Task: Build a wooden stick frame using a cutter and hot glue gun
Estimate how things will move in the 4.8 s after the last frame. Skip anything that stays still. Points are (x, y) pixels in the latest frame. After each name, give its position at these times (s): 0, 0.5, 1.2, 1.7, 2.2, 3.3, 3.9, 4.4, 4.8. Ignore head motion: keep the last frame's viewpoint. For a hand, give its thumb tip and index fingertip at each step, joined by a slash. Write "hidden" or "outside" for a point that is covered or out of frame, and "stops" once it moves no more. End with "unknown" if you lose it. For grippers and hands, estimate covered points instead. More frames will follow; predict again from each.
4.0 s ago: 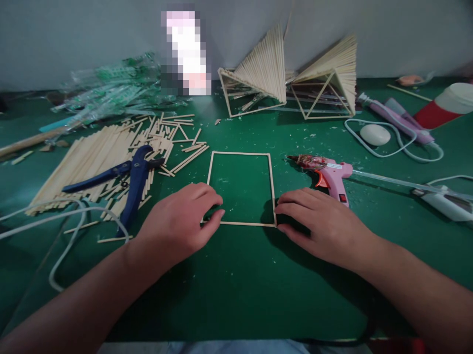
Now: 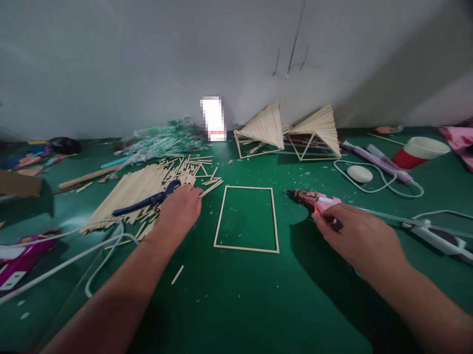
pink hot glue gun: (321, 203) (321, 203) (313, 192) (314, 194) (313, 199) (261, 176) (255, 180) (251, 180) (250, 181)
short wooden stick: (211, 188) (211, 189) (209, 178) (212, 178) (212, 177) (206, 170) (215, 170) stops
left hand: (202, 196)/(203, 196) (199, 197)/(202, 197) (214, 180)/(210, 181) (221, 183)/(218, 184) (221, 183)/(220, 185) (215, 173)/(212, 174) (221, 177)/(220, 176) stops
right hand: (316, 213)/(326, 225) (318, 220)/(336, 230) (318, 203)/(314, 207) (317, 200)/(306, 207) (301, 212)/(306, 223) (253, 185)/(256, 196) (247, 189)/(252, 204) (244, 188)/(248, 202) (243, 189)/(247, 203)

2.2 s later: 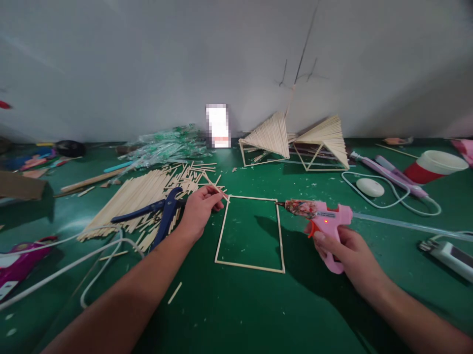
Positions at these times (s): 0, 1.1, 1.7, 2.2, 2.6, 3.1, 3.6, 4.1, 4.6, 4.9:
pink hot glue gun: (324, 215) (267, 188) (260, 191) stops
short wooden stick: (217, 188) (209, 180) (218, 179) (220, 180) stops
left hand: (225, 194)/(225, 195) (220, 183)/(217, 183) (226, 186)/(225, 185) (227, 187)/(225, 186) (226, 187)/(224, 186) (226, 187)/(225, 186) stops
right hand: (311, 231)/(317, 241) (260, 197)/(263, 209) (252, 201)/(258, 217) stops

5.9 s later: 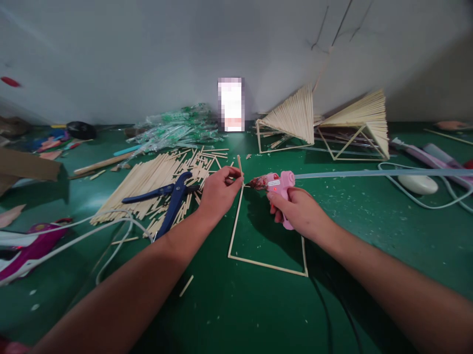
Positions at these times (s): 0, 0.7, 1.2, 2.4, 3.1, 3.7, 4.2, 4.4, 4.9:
pink hot glue gun: (276, 183) (276, 184) (276, 184) (276, 184) (276, 184) (284, 182) (342, 185) (385, 223) (420, 268)
short wooden stick: hidden hidden hidden hidden hidden hidden hidden (209, 183) (299, 244)
left hand: (242, 178)/(242, 176) (243, 179)/(243, 177) (243, 179)/(243, 177) (243, 179)/(243, 176) (243, 178)/(242, 175) (224, 185)/(224, 183) (218, 188)/(218, 189) (216, 190)/(215, 181) (303, 246)/(298, 240)
right hand: (268, 195)/(273, 210) (268, 195)/(272, 210) (268, 196)/(272, 209) (268, 196)/(272, 209) (268, 196)/(272, 208) (272, 192)/(274, 208) (320, 196)/(312, 209) (364, 234)/(349, 243) (411, 289)/(402, 304)

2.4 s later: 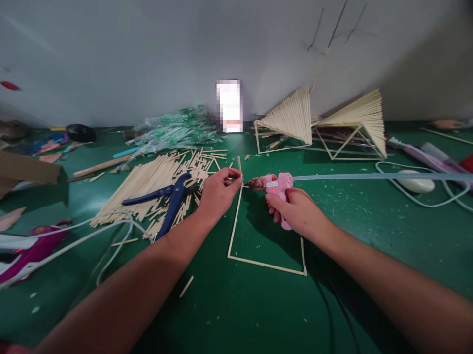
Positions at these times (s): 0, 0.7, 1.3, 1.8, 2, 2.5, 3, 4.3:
pink hot glue gun: (274, 185) (274, 184) (282, 182) (338, 184) (380, 222) (416, 266) (403, 276) (423, 317)
short wooden stick: hidden hidden hidden hidden (208, 185) (296, 244) (298, 248) (307, 254)
left hand: (242, 179)/(241, 177) (242, 179)/(241, 176) (222, 186)/(222, 184) (217, 189)/(217, 190) (215, 191)/(214, 182) (301, 245)/(296, 240) (302, 250)/(297, 246) (310, 258)/(316, 254)
right hand: (266, 196)/(270, 210) (266, 196)/(270, 209) (271, 193)/(272, 208) (316, 195)/(309, 209) (360, 233)/(346, 242) (406, 287)/(399, 302) (387, 291)/(381, 300) (387, 320)/(352, 278)

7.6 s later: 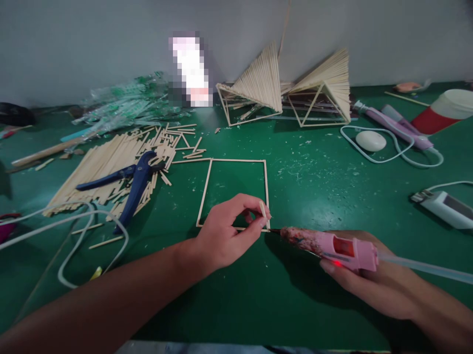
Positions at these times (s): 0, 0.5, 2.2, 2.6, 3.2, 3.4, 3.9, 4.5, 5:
pink hot glue gun: (340, 248) (339, 250) hidden hidden (350, 240) (349, 241) (354, 229) (332, 168) (317, 171)
short wooden stick: (264, 214) (265, 217) (269, 219) (270, 219) (269, 221) (270, 222) (275, 223) stops
left hand: (262, 218)/(268, 217) (263, 219)/(269, 218) (265, 223)/(273, 221) (265, 223)/(273, 220) (265, 224)/(272, 221) (265, 225)/(272, 223) (269, 229)/(275, 227) stops

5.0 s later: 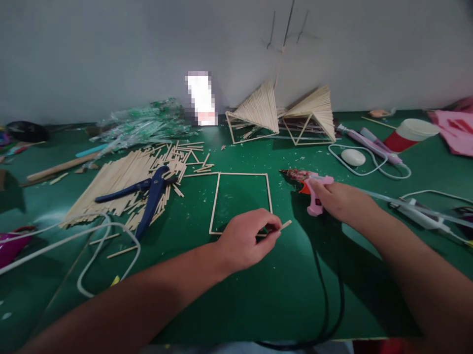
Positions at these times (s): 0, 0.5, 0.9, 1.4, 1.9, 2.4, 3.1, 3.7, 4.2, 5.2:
short wooden stick: (201, 174) (201, 174) (201, 174) (201, 174) (201, 174) (203, 174) (206, 166) (240, 172) (239, 173) (213, 161)
left hand: (276, 233)/(280, 231) (277, 233)/(280, 231) (277, 236)/(281, 230) (193, 177)/(197, 171) (191, 177)/(195, 173) (191, 175)/(193, 177) (208, 166)/(205, 163) (231, 174)/(236, 170) (233, 172)/(237, 173) (217, 165)/(217, 165)
right hand: (308, 191)/(311, 196) (301, 193)/(303, 202) (290, 222)/(281, 220) stops

